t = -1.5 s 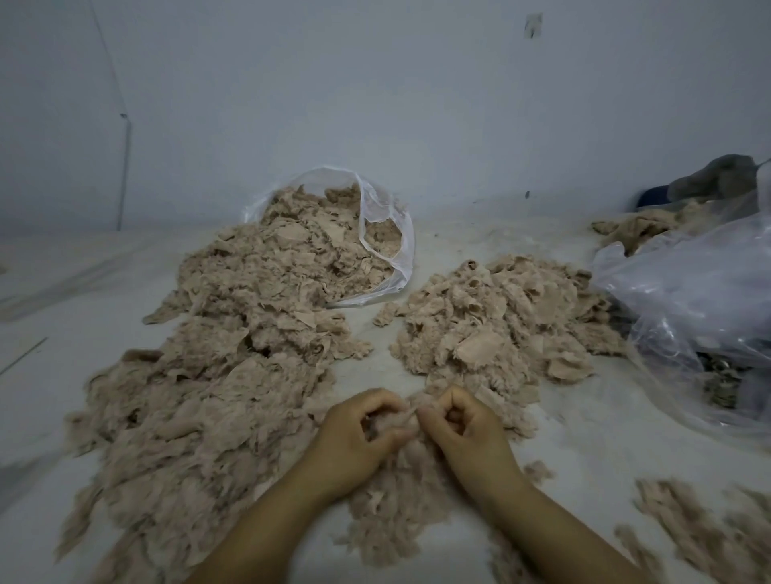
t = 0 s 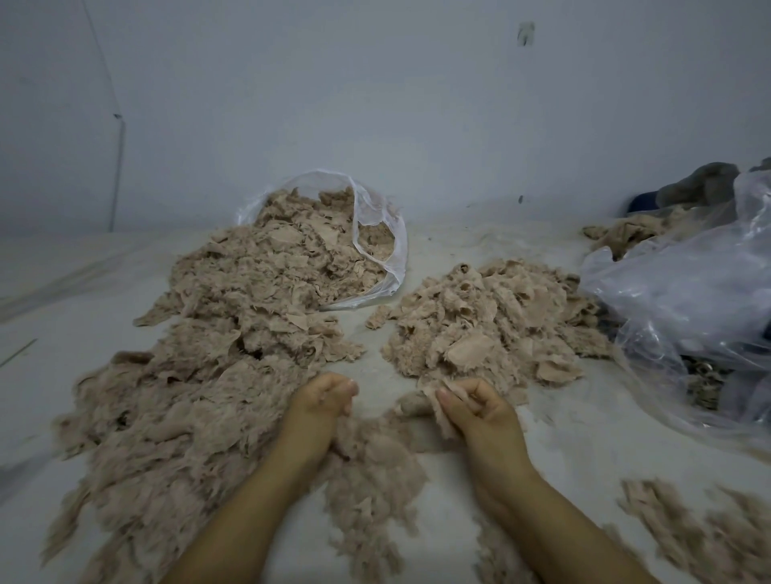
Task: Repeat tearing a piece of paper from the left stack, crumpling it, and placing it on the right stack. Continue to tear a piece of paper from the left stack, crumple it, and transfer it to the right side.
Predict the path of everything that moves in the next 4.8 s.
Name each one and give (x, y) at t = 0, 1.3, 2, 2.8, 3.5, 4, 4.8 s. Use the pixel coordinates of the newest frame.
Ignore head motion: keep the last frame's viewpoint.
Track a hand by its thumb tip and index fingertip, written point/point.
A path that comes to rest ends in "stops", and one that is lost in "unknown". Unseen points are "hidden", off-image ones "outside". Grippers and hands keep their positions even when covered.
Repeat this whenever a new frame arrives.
clump of brown paper scraps: (373, 476) (396, 454) (417, 459) (405, 476) (408, 469) (388, 465) (367, 470)
flat rectangular brown paper piece: (446, 403) (451, 362) stops
crumpled brown paper piece: hidden (406, 415) (422, 412) (447, 360) hidden hidden hidden
left hand: (356, 379)/(353, 404) (377, 394)/(371, 418) (411, 420)/(410, 412) (394, 413)/(393, 404) (416, 450)/(408, 450) (403, 426)/(404, 443) (399, 412)/(404, 414)
right hand: (433, 394)/(439, 399) (396, 424)/(398, 426) (405, 413)/(396, 423) (444, 377)/(435, 365) (402, 441)/(404, 414) (394, 469)/(409, 427) (401, 445)/(399, 422)

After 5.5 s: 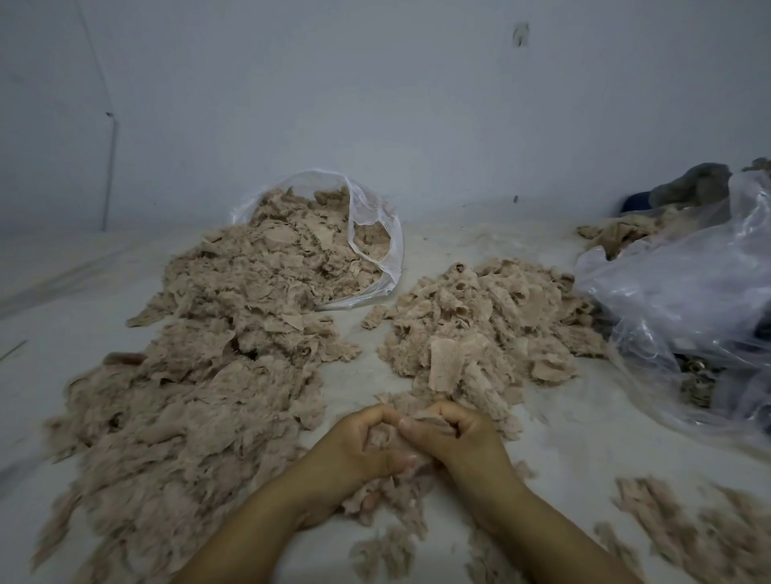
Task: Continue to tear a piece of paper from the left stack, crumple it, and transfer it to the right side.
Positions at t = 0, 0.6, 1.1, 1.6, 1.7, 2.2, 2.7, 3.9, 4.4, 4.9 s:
clump of brown paper scraps: (379, 488) (332, 455) (314, 462) (369, 473) (371, 468) (364, 469) (344, 468) (350, 484) (334, 500) (344, 508)
small brown paper piece: (416, 431) (446, 355) hidden hidden hidden hidden hidden hidden hidden hidden
brown paper strip: hidden hidden hidden hidden hidden hidden (384, 431) (422, 404) hidden hidden
thin brown paper piece: hidden hidden hidden hidden hidden hidden hidden hidden (358, 445) (398, 444)
left hand: (420, 457)/(418, 436) (367, 403)/(371, 407) (340, 385)/(344, 395) (395, 452)/(390, 437) (387, 448)/(387, 429) (405, 435)/(395, 436) (380, 394)/(378, 423) (388, 400)/(383, 431) (362, 378)/(389, 382) (406, 422)/(393, 416)
right hand: (399, 422)/(411, 436) (469, 339)/(459, 346) (340, 470)/(342, 423) (445, 474)/(428, 465) (422, 457)/(413, 437) (412, 450)/(430, 448) (403, 441)/(411, 451) (450, 393)/(445, 399) (354, 470)/(364, 453) (396, 426)/(406, 435)

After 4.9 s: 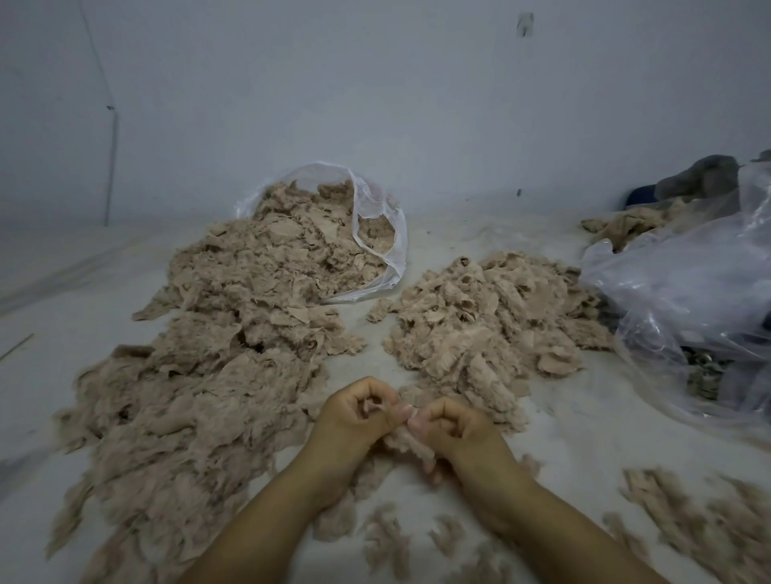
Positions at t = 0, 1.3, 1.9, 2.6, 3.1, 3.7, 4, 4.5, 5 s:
clump of brown paper scraps: (355, 494) (355, 494) (355, 494) (355, 494) (344, 482) (392, 461) (396, 464) (401, 437) (355, 453)
thin brown paper piece: (407, 436) (405, 427) (415, 429) (405, 431) (472, 308) hidden hidden hidden hidden
left hand: (415, 414)/(401, 408) (397, 383)/(400, 426) (438, 452)/(422, 417) (407, 404)/(396, 414) (380, 414)/(362, 408) (406, 396)/(415, 407) (414, 393)/(415, 394) (385, 389)/(386, 414) (386, 397)/(383, 422)
right hand: (405, 418)/(415, 427) (415, 422)/(419, 422) (426, 413)/(421, 412) (411, 421)/(414, 409) (439, 385)/(464, 332) (411, 427)/(428, 428) (396, 436)/(398, 412) (419, 411)/(425, 396) (436, 403)/(444, 377)

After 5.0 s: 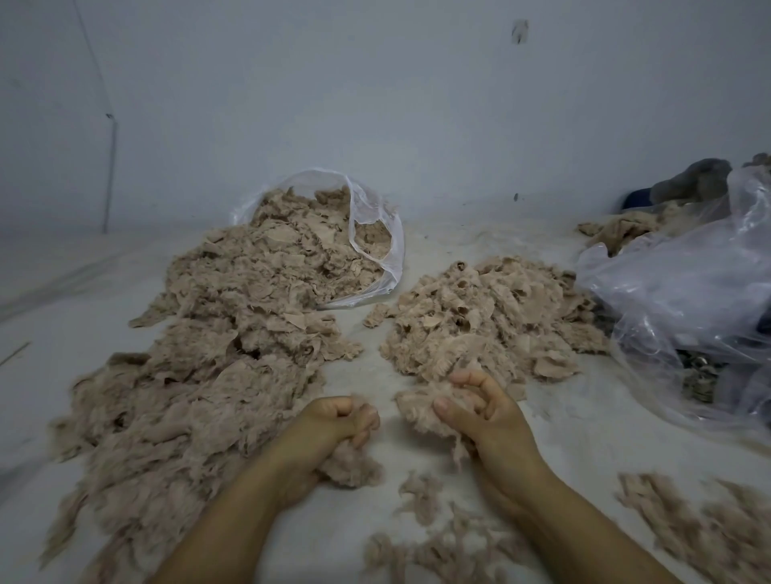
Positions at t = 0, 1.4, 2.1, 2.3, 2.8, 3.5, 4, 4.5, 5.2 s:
clump of brown paper scraps: (349, 460) (373, 470) (383, 428) (376, 429) (350, 415) (383, 443) (364, 462) hidden hidden
rounded tan paper piece: hidden hidden hidden hidden hidden hidden hidden (391, 441) (406, 472)
left hand: (381, 403)/(378, 428) (405, 423)/(399, 450) (375, 401)/(378, 387) (364, 397)/(374, 386) (354, 383)/(362, 396) (398, 411)/(395, 424) (411, 437)/(411, 441) (388, 418)/(403, 388) (397, 417)/(393, 401)
right hand: (431, 409)/(439, 383) (408, 431)/(406, 424) (412, 425)/(421, 419) (394, 463)/(395, 440) (409, 434)/(421, 429) (412, 414)/(415, 402) (435, 396)/(437, 406) (387, 441)/(409, 413) (399, 434)/(406, 419)

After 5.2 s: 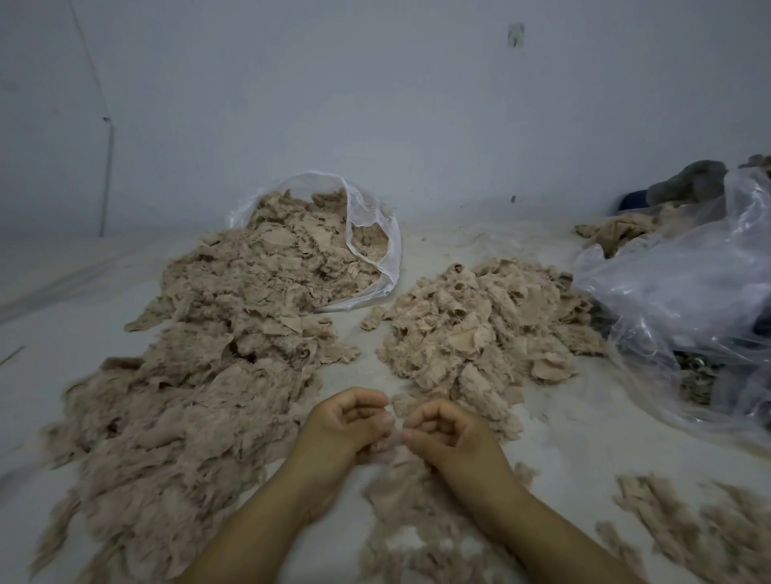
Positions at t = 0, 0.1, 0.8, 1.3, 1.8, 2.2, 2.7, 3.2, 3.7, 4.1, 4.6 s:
rounded tan paper piece: (400, 484) (400, 484) (395, 445) (357, 418) (390, 441) (382, 441) (369, 438) (441, 339) (427, 361) stops
left hand: (393, 421)/(389, 405) (374, 405)/(374, 398) (396, 418)/(386, 445) (358, 395)/(360, 412) (386, 406)/(390, 422) (383, 398)/(384, 421) (376, 400)/(371, 425) (424, 317)/(435, 324) (294, 425)/(302, 446) (364, 360)/(365, 391) (347, 407)/(352, 419)
right hand: (395, 438)/(402, 424) (412, 423)/(417, 422) (408, 418)/(413, 431) (422, 404)/(428, 419) (386, 440)/(389, 424) (388, 457)/(402, 451) (387, 456)/(388, 451) (479, 482)/(462, 476) outside/(479, 528) outside outside

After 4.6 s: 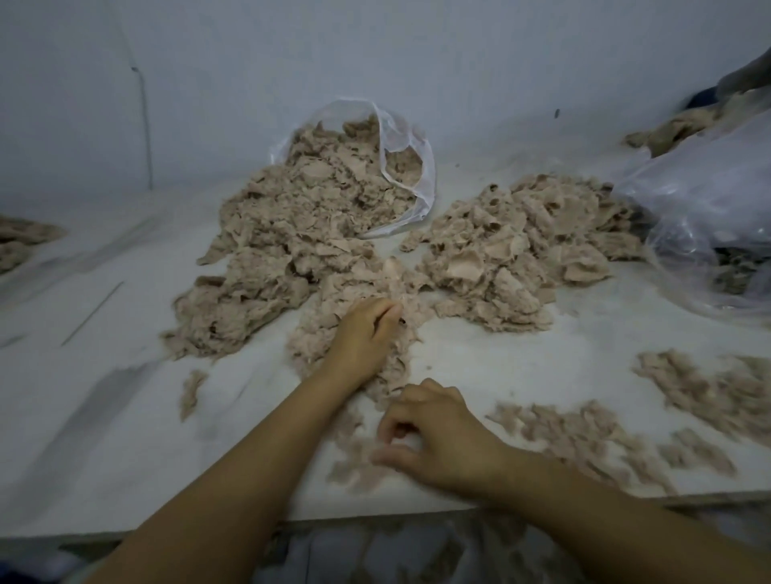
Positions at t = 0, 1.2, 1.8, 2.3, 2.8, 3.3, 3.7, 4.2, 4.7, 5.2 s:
ragged brown paper piece: (359, 458) (455, 352) hidden hidden hidden hidden hidden hidden hidden hidden
tan paper piece: hidden hidden hidden hidden (448, 318) (469, 322) (460, 322) (427, 298) (469, 281) hidden
left hand: (395, 305)/(400, 317) (426, 330)/(438, 352) (397, 329)/(409, 327) (407, 290)/(420, 288) (441, 310)/(435, 336) (468, 303)/(469, 304) (451, 300)/(457, 316) (420, 284)/(424, 296) (424, 278)/(432, 300) (415, 295)/(430, 283)
right hand: (362, 456)/(374, 436) (468, 333)/(462, 348) (442, 417)/(440, 421) (410, 374)/(416, 380) (454, 298)/(455, 314) (463, 303)/(458, 304) (455, 319)/(460, 294) (451, 341)/(459, 335) (482, 275)/(473, 271) (428, 332)/(431, 335)

